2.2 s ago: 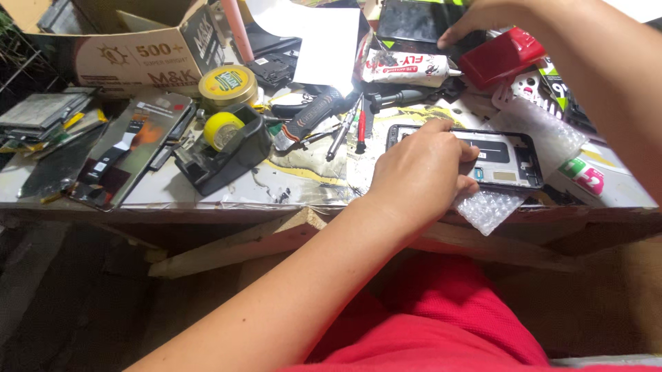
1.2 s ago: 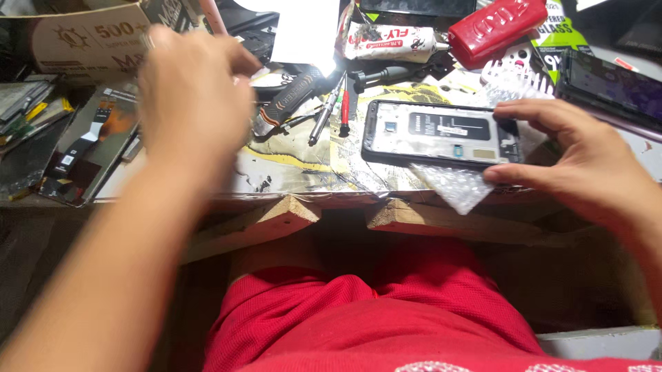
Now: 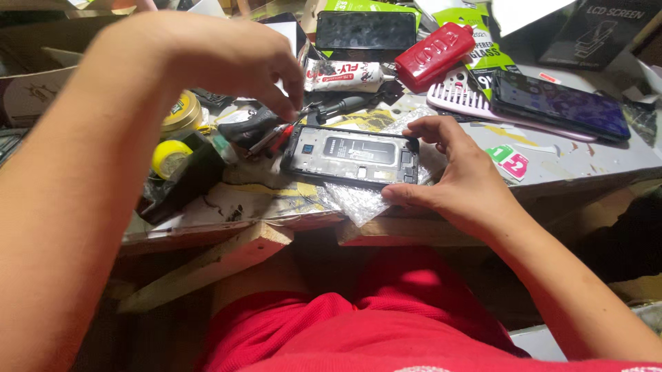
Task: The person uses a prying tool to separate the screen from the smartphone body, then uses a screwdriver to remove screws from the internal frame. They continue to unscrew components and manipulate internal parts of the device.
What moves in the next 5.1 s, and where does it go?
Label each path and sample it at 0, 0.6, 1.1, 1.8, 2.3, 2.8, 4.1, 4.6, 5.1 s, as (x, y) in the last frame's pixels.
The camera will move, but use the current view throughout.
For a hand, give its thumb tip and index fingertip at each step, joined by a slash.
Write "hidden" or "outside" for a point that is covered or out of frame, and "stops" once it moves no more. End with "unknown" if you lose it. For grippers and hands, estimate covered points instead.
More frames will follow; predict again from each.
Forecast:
opened smartphone body: (352, 157) (352, 156) (350, 149) (358, 147) (364, 149) (368, 152) (361, 154) (353, 148) (345, 150)
silver precision screwdriver: (271, 137) (358, 120) (343, 99) (357, 95) (369, 123) (380, 125) (404, 123) (399, 134) (395, 143)
left hand: (283, 118)/(291, 101) (360, 118)/(360, 117) (337, 93)/(323, 80) (339, 60)/(353, 65) (388, 102)/(390, 84) (391, 103)/(395, 87) (407, 103)/(410, 97) unknown
right hand: (388, 196)/(414, 131) (392, 192)/(414, 124) (414, 187)/(420, 109) (411, 184)/(414, 118) (411, 181)/(415, 115) (411, 181)/(414, 115) (412, 177)/(403, 143) (407, 172)/(396, 141) (402, 180)/(394, 139)

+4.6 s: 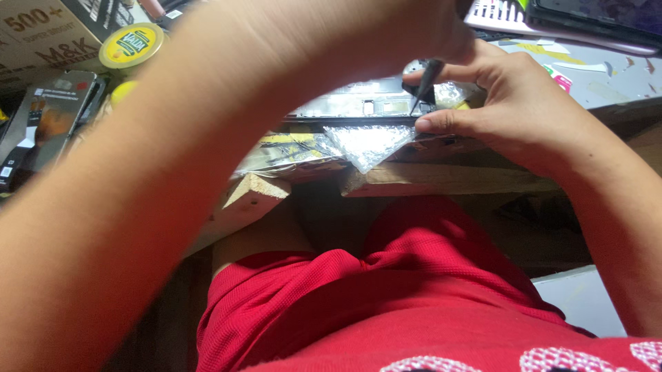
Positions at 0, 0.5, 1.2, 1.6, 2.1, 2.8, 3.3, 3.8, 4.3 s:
opened smartphone body: (357, 101) (348, 103) (351, 93) (350, 97) (352, 106) (395, 139) (413, 134) (416, 136) (396, 136)
silver precision screwdriver: (421, 70) (414, 87) (417, 70) (412, 78) (420, 84) hidden hidden hidden hidden
right hand: (424, 126)/(410, 88) (417, 136)/(407, 86) (418, 128)/(403, 89) (419, 132)/(407, 94) (419, 140)/(410, 99) (419, 155)/(431, 77) (413, 148)/(431, 69) (417, 149)/(434, 72) (418, 143)/(419, 104)

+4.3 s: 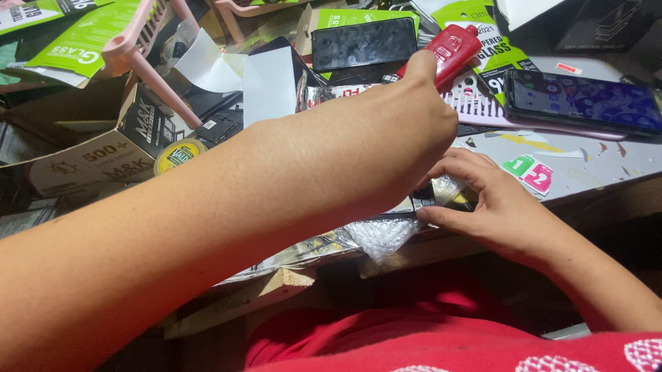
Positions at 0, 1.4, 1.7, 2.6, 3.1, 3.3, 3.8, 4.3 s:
opened smartphone body: (403, 207) (365, 188) stops
silver precision screwdriver: hidden (385, 132) (387, 134) (399, 118) (401, 122) (398, 122) (400, 118) (402, 127)
left hand: (394, 162)/(384, 149) (365, 103)/(375, 97) (368, 105)/(378, 98) (383, 114)/(386, 90) (397, 94)/(391, 58) (385, 115)/(390, 71) (399, 102)/(397, 66) (393, 124)/(394, 80)
right hand: (424, 218)/(421, 181) (426, 192)/(424, 190) (427, 193)/(424, 190) (429, 188)/(426, 185) (431, 181)/(433, 172) (441, 173)/(446, 168) (447, 166)/(449, 158) (438, 159)/(447, 145)

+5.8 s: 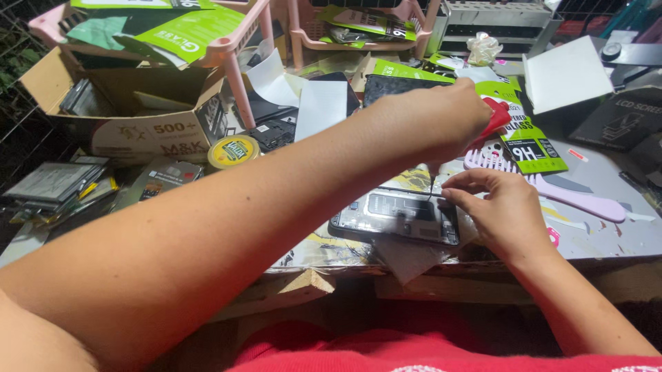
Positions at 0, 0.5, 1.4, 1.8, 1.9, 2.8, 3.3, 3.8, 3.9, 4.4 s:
silver precision screwdriver: (433, 172) (436, 171) (404, 164) (426, 169) (426, 168) (432, 168) (433, 170) (437, 164) stops
left hand: (447, 148)/(460, 128) (441, 155)/(462, 120) (404, 159)/(395, 140) (425, 136)/(425, 134) (423, 141)/(424, 134) (428, 138)/(441, 129) (436, 137)/(444, 132) (459, 142)/(461, 136) (454, 146)/(459, 132) (444, 158)/(462, 134)
right hand: (449, 195)/(450, 185) (443, 202)/(447, 193) (442, 204)/(449, 195) stops

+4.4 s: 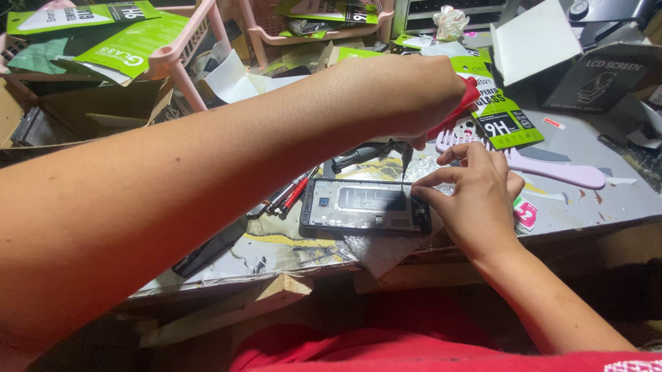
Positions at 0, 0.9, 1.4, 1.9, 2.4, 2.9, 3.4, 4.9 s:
opened smartphone body: (365, 207) (363, 208) (364, 208) (364, 207) (363, 206) (354, 206) (337, 214) (337, 214)
silver precision screwdriver: (407, 155) (403, 156) (405, 159) (408, 160) (404, 146) (316, 167) hidden (530, 149)
black tape dispenser with yellow tape: (210, 251) (210, 251) (210, 251) (210, 251) (210, 251) (210, 251) (188, 246) (607, 148)
left hand: (409, 148)/(425, 121) (398, 148)/(417, 121) (421, 137)/(428, 129) (414, 139)/(442, 121) (419, 146)/(404, 121) (313, 174)/(301, 182) (274, 224)/(267, 232) (538, 153)/(514, 153)
right hand: (416, 196)/(423, 188) (415, 197)/(424, 190) (415, 197)/(423, 190) (416, 196)/(424, 191) (411, 192)/(427, 174) (372, 194)/(371, 183) (219, 257)/(172, 203) (608, 181)/(634, 128)

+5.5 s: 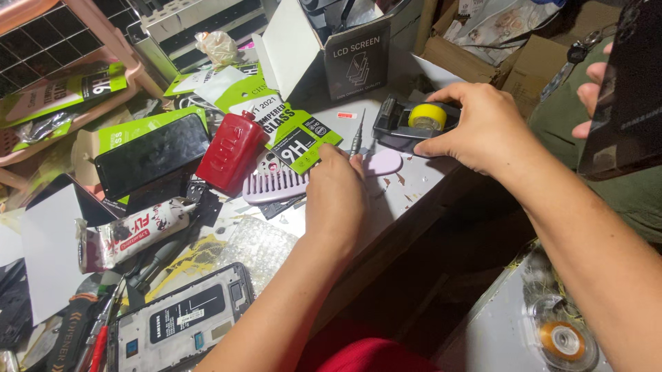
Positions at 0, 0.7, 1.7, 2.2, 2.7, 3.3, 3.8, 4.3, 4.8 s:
opened smartphone body: (184, 323) (184, 323) (197, 295) (206, 306) (204, 309) (204, 309) (195, 317) (216, 286) (191, 216)
silver precision screwdriver: (357, 143) (279, 169) (121, 293) (113, 255) (148, 255) (144, 240) (97, 295) (85, 287) (149, 316)
black tape dispenser with yellow tape: (417, 126) (400, 120) (400, 120) (400, 120) (400, 120) hidden hidden hidden hidden
bubble wrap piece: (226, 355) (226, 355) (226, 355) (226, 355) (226, 355) (226, 355) (226, 355) (226, 355) (231, 296)
white and red glue tube: (137, 231) (137, 231) (137, 231) (137, 231) (137, 231) (142, 237) (124, 239) stops
left hand: (356, 155)/(340, 162) (269, 195)/(256, 199) (74, 320)/(83, 314) (72, 260)/(24, 250) (113, 283)/(100, 282) (162, 278)/(101, 248) (94, 314)/(34, 305) (67, 307)/outside (221, 348)/(240, 316)
right hand: (422, 151)/(435, 102) (281, 191)/(275, 146) (239, 312)/(205, 237) (248, 321)/(212, 234) (192, 242)/(166, 235) (130, 266)/(121, 248) (191, 347)/(162, 299) (215, 327)/(194, 254) (197, 257)/(202, 185)

